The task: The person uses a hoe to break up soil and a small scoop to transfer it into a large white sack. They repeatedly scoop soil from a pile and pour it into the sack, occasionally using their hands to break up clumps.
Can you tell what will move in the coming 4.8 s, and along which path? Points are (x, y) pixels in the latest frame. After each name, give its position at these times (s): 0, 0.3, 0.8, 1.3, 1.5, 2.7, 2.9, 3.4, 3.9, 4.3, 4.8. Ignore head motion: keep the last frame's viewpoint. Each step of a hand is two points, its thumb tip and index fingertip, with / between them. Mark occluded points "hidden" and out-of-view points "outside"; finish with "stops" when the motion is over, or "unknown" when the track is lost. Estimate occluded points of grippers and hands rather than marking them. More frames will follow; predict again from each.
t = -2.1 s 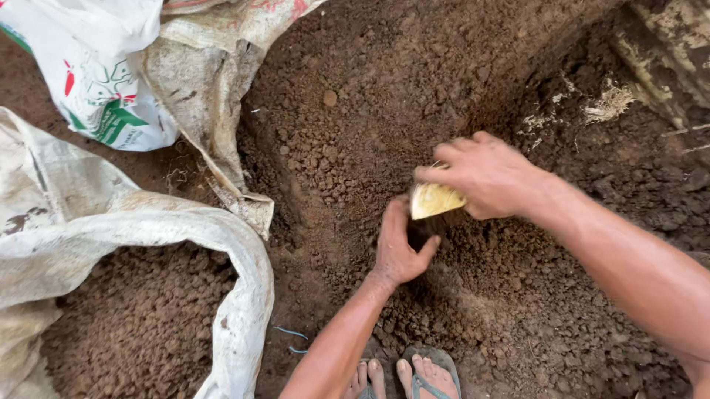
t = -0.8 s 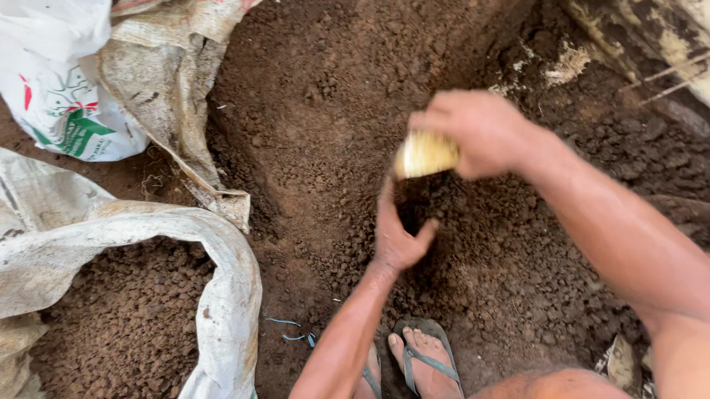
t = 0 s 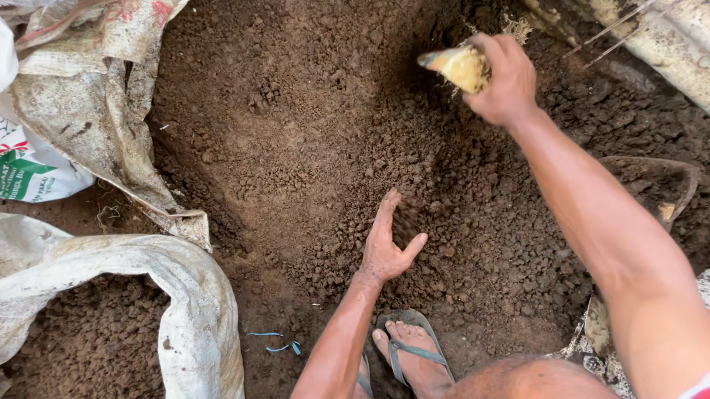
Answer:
yellowish plastic scoop: (458, 67) (422, 117) (477, 98) (513, 121) (496, 134) (446, 181) (435, 164) (236, 165) outside (190, 190) (563, 222)
left hand: (420, 234)/(390, 193) (348, 245)/(318, 227) (352, 270)/(318, 260) (376, 251)/(336, 232) (378, 241)/(339, 221) (414, 182)/(386, 158) (400, 172)/(367, 148) (125, 219)/(87, 180) outside outside (369, 238)/(363, 205)
right hand: (460, 89)/(464, 46) (446, 137)/(422, 93) (490, 107)/(485, 52) (523, 100)/(529, 85) (496, 120)/(499, 103) (463, 151)/(450, 151) (460, 136)/(442, 137) (269, 103)/(253, 109) outside (139, 162)/(155, 132) (589, 214)/(616, 200)

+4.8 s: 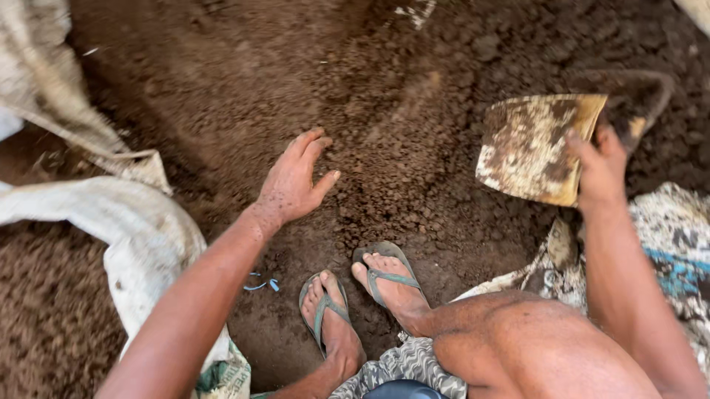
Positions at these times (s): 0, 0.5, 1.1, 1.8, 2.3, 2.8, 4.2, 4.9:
yellowish plastic scoop: (538, 147) (480, 260) (394, 175) (401, 113) outside hidden outside (433, 2)
left hand: (335, 173)/(327, 137) (366, 177)/(355, 146) (375, 151)/(355, 125) (241, 165)/(227, 137) (226, 271)/(209, 246) (283, 221)/(270, 188) (329, 96)/(311, 62) (330, 96)/(313, 65)
right hand: (564, 137)/(592, 121) (504, 258)/(512, 252) (406, 165)/(413, 153) (439, 92)/(415, 80) outside unknown

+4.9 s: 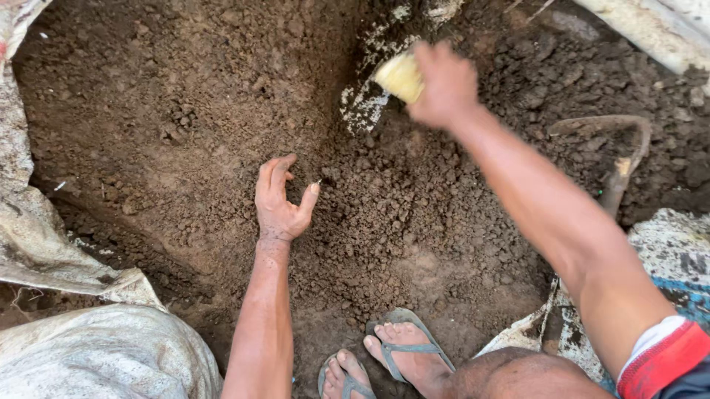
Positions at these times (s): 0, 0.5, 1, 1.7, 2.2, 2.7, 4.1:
yellowish plastic scoop: (399, 76) (419, 111) (455, 183) (432, 236) (388, 226) (334, 223) (483, 245)
left hand: (315, 185)/(293, 158) (346, 198)/(336, 173) (357, 178)/(346, 160) (344, 229)/(328, 201) (364, 221)/(338, 197) (277, 250)/(221, 216) (336, 324)/(313, 284)
right hand: (417, 108)/(417, 54) (424, 152)/(438, 102) (456, 200)/(480, 157) (439, 227)/(448, 211) (401, 212)/(396, 195) (355, 191)/(329, 167) (493, 238)/(496, 214)

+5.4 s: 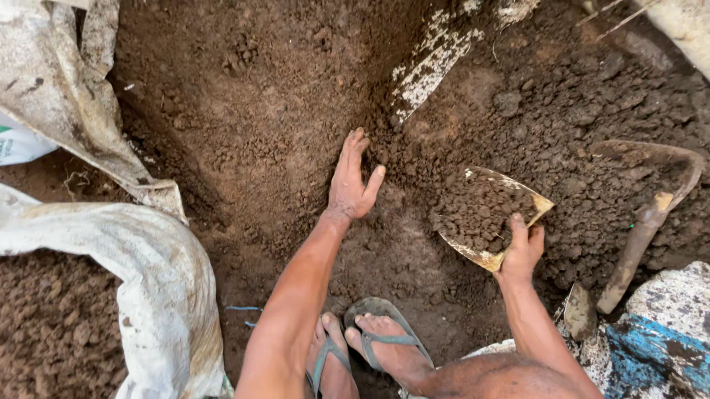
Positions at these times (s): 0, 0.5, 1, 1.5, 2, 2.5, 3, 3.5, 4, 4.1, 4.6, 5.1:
yellowish plastic scoop: (494, 217) (416, 167) (376, 151) outside (255, 168) (257, 255) stops
large white sack of soil: (89, 305) (89, 305) (89, 305) (89, 305) (89, 305) (58, 298) (68, 292) (27, 345) (47, 303) (40, 313) (9, 330) outside
left hand: (384, 167)/(369, 138) (392, 137)/(381, 114) (344, 159)/(305, 122) outside outside outside outside outside outside outside outside outside
right hand: (513, 214)/(518, 211) (428, 151)/(446, 143) (394, 146)/(374, 126) outside (238, 198)/(242, 119) (98, 230)/(123, 202) (122, 213)/(128, 192) (22, 283)/(64, 271) (31, 187)/(74, 189) (12, 202)/(51, 209) outside/(1, 231) outside

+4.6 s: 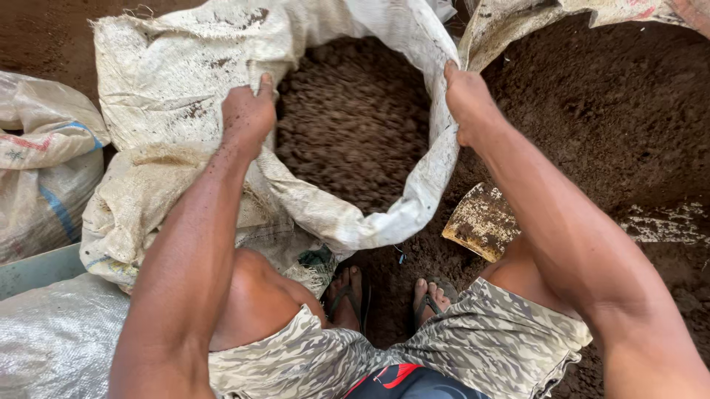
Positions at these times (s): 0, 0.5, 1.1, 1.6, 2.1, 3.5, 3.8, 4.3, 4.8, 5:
large white sack of soil: (355, 124) (331, 110) (341, 100) (354, 113) (355, 108) (346, 115) stops
left hand: (265, 80)/(265, 108) (225, 42)/(225, 78) (263, 53)/(250, 68) (282, 69)/(264, 66) (269, 108)/(241, 67) (387, 170)/(421, 139) (347, 115)/(360, 103) (345, 65)/(331, 55) (368, 97)/(364, 71) (389, 92)/(391, 44)
right hand: (450, 66)/(439, 87) (455, 34)/(443, 46) (424, 56)/(423, 78) (369, 186)/(399, 163) (378, 183)/(392, 178) (388, 68)/(370, 55) (409, 87)/(390, 71) (372, 82)/(362, 73) (393, 139)/(374, 119) (453, 157)/(410, 128)

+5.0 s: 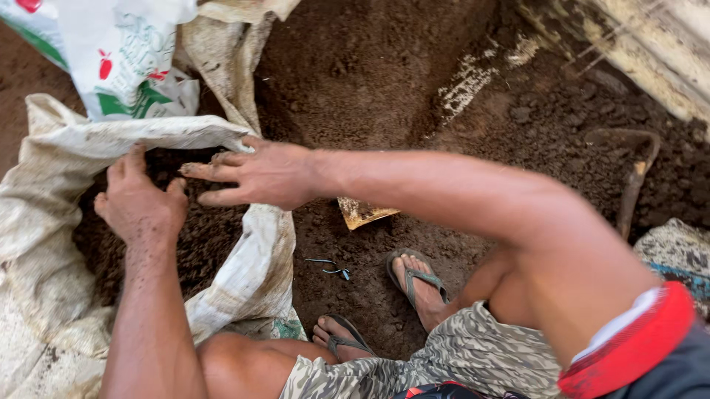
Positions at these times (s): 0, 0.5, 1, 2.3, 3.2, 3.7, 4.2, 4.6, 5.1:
yellowish plastic scoop: (368, 208) (365, 196) (501, 258) stops
short wooden-handled hoe: (636, 177) (636, 177) (636, 177) (606, 104) (381, 32) outside (300, 8) (312, 35) (280, 14)
dirty beige sack with red lettering: (227, 50) (227, 50) (227, 50) (227, 50) (227, 50) (215, 24) (211, 44) (150, 49) (178, 40)
left hand: (181, 181)/(141, 150) (316, 150)/(300, 130) (335, 156)/(315, 145) (562, 106)/(562, 101) (328, 55)/(313, 39) (245, 37)/(225, 15) (239, 86)/(239, 86) (225, 31)/(196, 26) (251, 54)/(223, 53)
right hand: (264, 181)/(208, 193) (385, 187)/(391, 166) (585, 175)/(609, 176) (610, 190)/(615, 176) (394, 82)/(404, 77) (310, 14)/(327, 7) (314, 36)/(326, 26) (329, 80)/(336, 78) (288, 51)/(300, 38)

